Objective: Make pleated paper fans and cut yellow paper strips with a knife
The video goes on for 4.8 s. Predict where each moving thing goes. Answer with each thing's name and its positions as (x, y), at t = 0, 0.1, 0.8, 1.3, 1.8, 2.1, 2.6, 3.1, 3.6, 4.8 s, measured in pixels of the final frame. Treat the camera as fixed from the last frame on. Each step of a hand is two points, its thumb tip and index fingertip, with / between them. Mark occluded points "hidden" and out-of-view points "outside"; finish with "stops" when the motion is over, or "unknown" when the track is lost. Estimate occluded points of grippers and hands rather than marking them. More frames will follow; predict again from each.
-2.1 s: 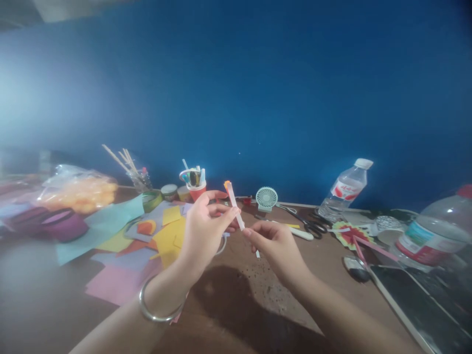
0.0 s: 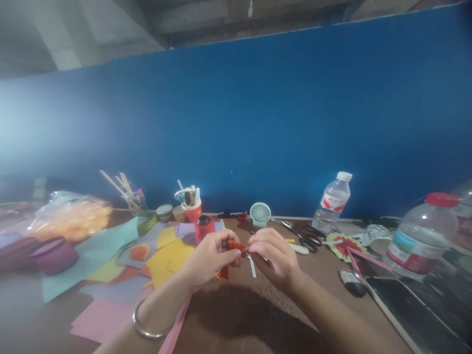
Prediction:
orange pleated paper fan: (229, 255) (230, 254) (241, 250) (239, 247) (227, 229) (220, 228) (229, 236) (231, 238) (230, 237) (220, 248)
black-handled scissors: (302, 237) (302, 237) (296, 234) (296, 230) (279, 229) (257, 266) (251, 260) (250, 259) (251, 259) (299, 223)
left hand: (244, 251)/(240, 249) (243, 249)/(240, 248) (247, 255)/(245, 251) (243, 252)/(239, 249) (230, 234)/(227, 230) (221, 233)/(220, 229) (229, 243)/(228, 238) (229, 245)/(230, 242) (230, 244)/(230, 243) (229, 232)/(229, 230)
right hand: (253, 250)/(248, 254) (254, 250)/(250, 255) (303, 236)/(305, 231) (309, 239)/(312, 237) (271, 232)/(276, 235) (245, 272)/(256, 270) (238, 279)/(258, 281) (237, 279)/(260, 281) (238, 277)/(262, 280) (295, 233)/(305, 238)

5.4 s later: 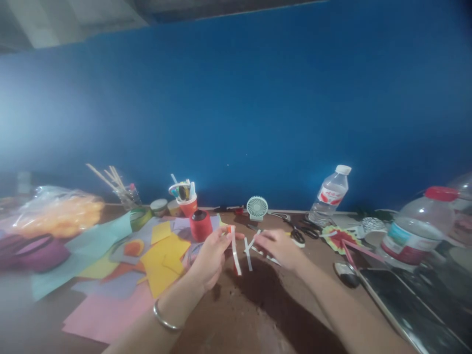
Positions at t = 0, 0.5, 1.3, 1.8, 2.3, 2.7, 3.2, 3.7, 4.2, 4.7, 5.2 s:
orange pleated paper fan: (234, 251) (238, 257) (242, 265) (243, 266) (249, 274) (244, 272) (245, 276) (243, 273) (241, 266) stops
white tape backing strip: (235, 252) (238, 254) (247, 277) hidden hidden hidden hidden (246, 278) (245, 271) (244, 264) (243, 258)
left hand: (234, 233)/(235, 229) (241, 256)/(243, 256) (246, 267)/(243, 265) (248, 268)/(244, 267) (251, 274)/(248, 262) (243, 263)/(241, 259) (244, 263)/(242, 260) (240, 259)/(238, 258) (242, 263)/(239, 254) (239, 260)/(237, 257) (240, 265)/(242, 268)
right hand: (258, 236)/(258, 249) (240, 268)/(245, 284) (249, 255)/(247, 255) (248, 258)/(248, 264) (247, 257)/(249, 264) (245, 262)/(247, 262) (245, 260)/(247, 268) (246, 258)/(244, 265) (241, 268)/(242, 268) (243, 265)/(244, 264) (241, 269)/(245, 267)

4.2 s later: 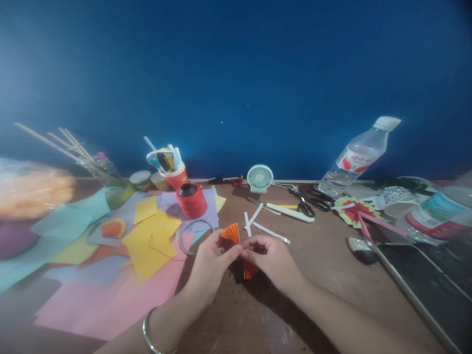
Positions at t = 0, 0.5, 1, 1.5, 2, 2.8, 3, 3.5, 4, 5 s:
white tape backing strip: (245, 255) (243, 247) (242, 240) (241, 241) (240, 242) (236, 258) (235, 263) (233, 275) (233, 264) (251, 241)
left hand: (241, 245)/(237, 235) (237, 242)/(235, 238) (238, 247)/(241, 251) (236, 249)/(237, 253) (233, 252)/(237, 257) (239, 256)/(242, 259) (238, 254)/(241, 260) (235, 252)/(236, 258) (237, 243)/(237, 249) (240, 246)/(233, 233)
right hand: (240, 252)/(241, 250) (242, 249)/(243, 245) (239, 253)/(244, 249) (241, 254)/(244, 252) (239, 256)/(241, 256) (243, 255)/(243, 235) (242, 254)/(242, 249) (241, 255)/(247, 251) (243, 251)/(248, 249) (249, 242)/(247, 245)

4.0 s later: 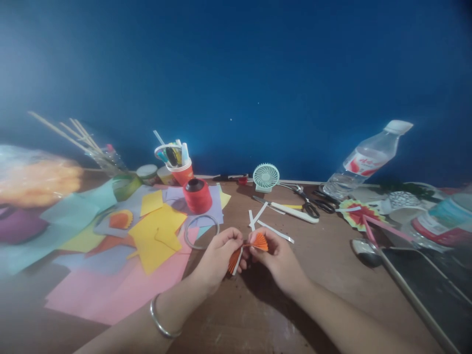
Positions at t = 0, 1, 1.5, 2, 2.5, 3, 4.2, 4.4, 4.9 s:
orange pleated paper fan: (246, 246) (250, 238) (248, 247) (241, 244) (241, 245) (242, 246) (238, 231) (237, 231) (229, 221)
white tape backing strip: (239, 259) (257, 237) (249, 247) hidden hidden hidden (254, 238) (256, 239) (271, 227)
left hand: (242, 239)/(242, 245) (246, 241)/(239, 229) (241, 234)/(236, 229) (244, 244)/(246, 243) (244, 245)/(249, 246) (245, 245)/(250, 245) (227, 222)/(227, 224) (225, 220)/(226, 222) (212, 215)/(210, 215)
right hand: (249, 247)/(254, 245) (254, 238)/(253, 242) (265, 234)/(260, 231) (258, 244)/(252, 250) (259, 246)/(254, 253) (259, 246)/(255, 254) (264, 243)/(267, 245) (268, 244)/(272, 246) (290, 227)/(292, 228)

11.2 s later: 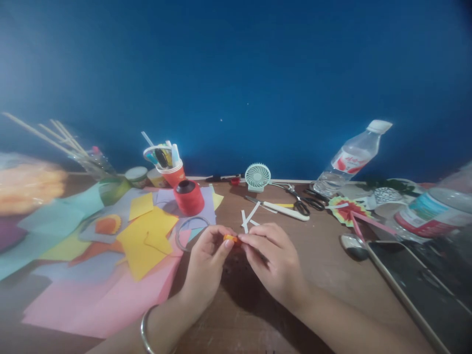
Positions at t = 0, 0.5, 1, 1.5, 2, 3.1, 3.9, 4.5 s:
orange pleated paper fan: (234, 240) (231, 239) (231, 238) (234, 238) (232, 238) (245, 242) (243, 244) (241, 245)

